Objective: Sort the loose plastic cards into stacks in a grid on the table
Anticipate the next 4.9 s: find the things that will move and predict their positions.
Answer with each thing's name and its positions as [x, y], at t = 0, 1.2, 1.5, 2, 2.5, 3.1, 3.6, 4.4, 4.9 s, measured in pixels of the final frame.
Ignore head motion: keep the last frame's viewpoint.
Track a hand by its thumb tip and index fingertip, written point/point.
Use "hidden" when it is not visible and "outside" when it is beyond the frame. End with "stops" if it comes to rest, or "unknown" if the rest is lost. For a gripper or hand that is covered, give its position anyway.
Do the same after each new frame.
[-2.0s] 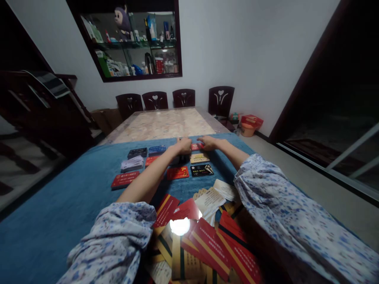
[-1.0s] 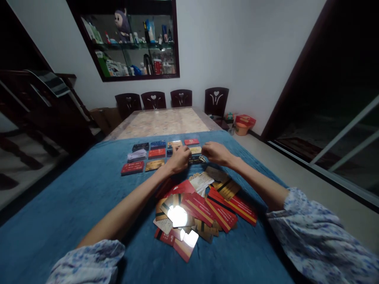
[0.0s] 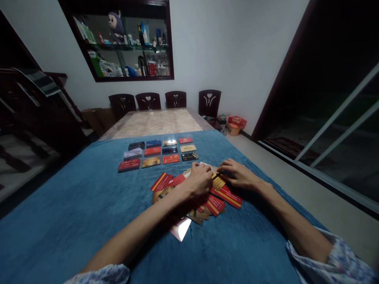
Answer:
gold card with black stripe: [218, 181] [221, 178] [218, 173] [214, 171] [214, 167] [219, 167] [214, 172] [212, 170] [210, 169]
left hand: [211, 181]/[212, 182] [213, 182]/[211, 188] [207, 175]/[209, 181] [203, 173]/[207, 177] [202, 171]/[210, 172] [207, 167]/[212, 165] [206, 172]/[209, 174] [201, 173]/[207, 168] [202, 175]/[206, 166]
right hand: [222, 175]/[216, 175] [226, 178]/[217, 178] [225, 174]/[219, 176] [222, 173]/[220, 176] [224, 165]/[223, 166] [223, 165]/[216, 160] [217, 170]/[212, 169] [220, 176]/[215, 167] [219, 176]/[211, 165]

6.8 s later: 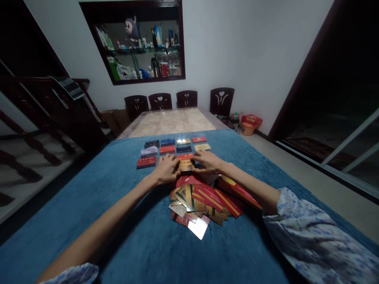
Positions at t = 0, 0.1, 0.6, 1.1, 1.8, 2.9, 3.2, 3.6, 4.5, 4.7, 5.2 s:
gold card with black stripe: [186, 166] [182, 164] [169, 158] [166, 158] stops
dark red card with gold stripe: [182, 181] [182, 181] [182, 181] [182, 181] [182, 181] [182, 181] [182, 181] [178, 179] [175, 177] [173, 172] [173, 171]
left hand: [179, 172]/[180, 166] [175, 172]/[177, 165] [162, 166]/[164, 162] [157, 166]/[161, 163] [157, 165]/[160, 165] [168, 173]/[174, 170] [173, 179]/[176, 180] [173, 180]/[176, 182] [172, 182]/[171, 183] [167, 178]/[169, 179] [162, 175]/[169, 175]
right hand: [193, 171]/[191, 163] [190, 169]/[190, 164] [177, 164]/[177, 159] [173, 163]/[174, 159] [175, 163]/[174, 162] [185, 166]/[177, 167] [191, 175]/[179, 174] [187, 181]/[178, 177] [178, 175]/[178, 175] [179, 169]/[177, 171] [187, 169]/[181, 169]

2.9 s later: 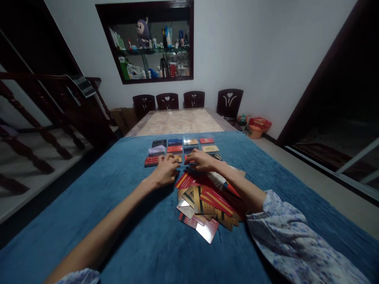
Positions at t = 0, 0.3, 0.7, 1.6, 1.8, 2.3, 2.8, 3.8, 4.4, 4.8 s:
dark red card with gold stripe: [185, 181] [185, 181] [186, 179] [183, 177] [182, 172] [181, 170] [181, 167] [183, 168] [180, 170] [179, 170]
left hand: [176, 173]/[181, 169] [180, 179]/[183, 179] [180, 180]/[183, 182] [179, 182]/[178, 182] [174, 177]/[177, 179] [170, 174]/[176, 174] [170, 172]/[175, 173] [180, 170]/[182, 170] [169, 174]/[173, 168] [169, 174]/[174, 169]
right hand: [193, 167]/[184, 166] [198, 176]/[187, 175] [194, 181]/[185, 177] [185, 175]/[185, 175] [186, 169]/[185, 171] [194, 170]/[188, 169] [191, 168]/[191, 170] [184, 166]/[182, 164] [188, 167]/[186, 166] [190, 171]/[185, 164]

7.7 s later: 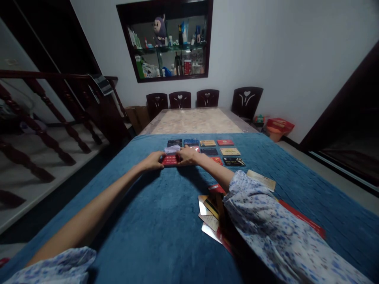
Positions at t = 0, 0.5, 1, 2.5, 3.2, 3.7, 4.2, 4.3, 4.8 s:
bright red card with gold stripe: [302, 219] [302, 219] [302, 219] [302, 219] [302, 219] [302, 219] [296, 212] stops
left hand: [162, 167]/[167, 158] [162, 167]/[167, 159] [162, 167]/[168, 160] [197, 176]/[199, 180] [240, 190]/[244, 194] [265, 212]/[288, 216] [257, 203]/[259, 202] [255, 201]/[256, 200] [254, 202]/[252, 198]
right hand: [177, 166]/[178, 159] [178, 167]/[177, 160] [179, 167]/[178, 161] [221, 166]/[219, 168] [268, 184]/[265, 187] [275, 184]/[271, 187] [274, 199]/[273, 198] [273, 204]/[273, 201] [273, 213]/[267, 199]

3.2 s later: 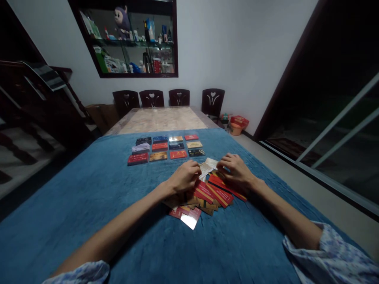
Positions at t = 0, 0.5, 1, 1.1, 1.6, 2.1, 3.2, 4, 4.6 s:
bright red card with gold stripe: [226, 185] [226, 185] [221, 181] [221, 181] [220, 180] [219, 179] [212, 167] [209, 165] [209, 162]
left hand: [197, 176]/[200, 179] [216, 190]/[230, 189] [210, 184]/[212, 183] [210, 183]/[211, 182] [209, 184]/[209, 182] [211, 181]/[207, 183] [198, 167]/[207, 164] [196, 167]/[204, 161] [195, 165]/[205, 157]
right hand: [219, 168]/[218, 171] [223, 168]/[222, 170] [222, 179]/[222, 178] [221, 182]/[222, 180] [220, 189]/[218, 180] [221, 183]/[218, 182] [220, 170]/[215, 164] [214, 170]/[212, 161] [215, 166]/[213, 156]

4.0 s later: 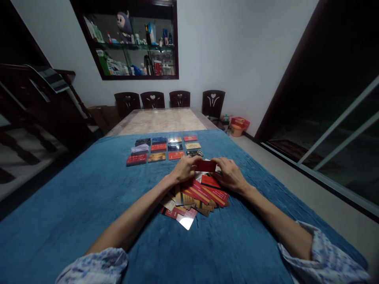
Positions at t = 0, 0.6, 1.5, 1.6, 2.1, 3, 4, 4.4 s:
bright red card with gold stripe: [205, 166] [205, 163] [193, 161] [189, 160] [171, 152] [159, 147] stops
left hand: [194, 168]/[202, 162] [193, 166]/[202, 158] [183, 167]/[188, 157] [179, 166]/[184, 156] [163, 159]/[166, 150] [153, 152]/[157, 147] [150, 154]/[156, 150] [153, 151]/[158, 147]
right hand: [212, 171]/[209, 162] [213, 167]/[211, 158] [200, 167]/[196, 157] [196, 166]/[193, 156] [177, 157]/[176, 149] [166, 150]/[165, 147] [167, 151]/[164, 148] [167, 149]/[163, 145]

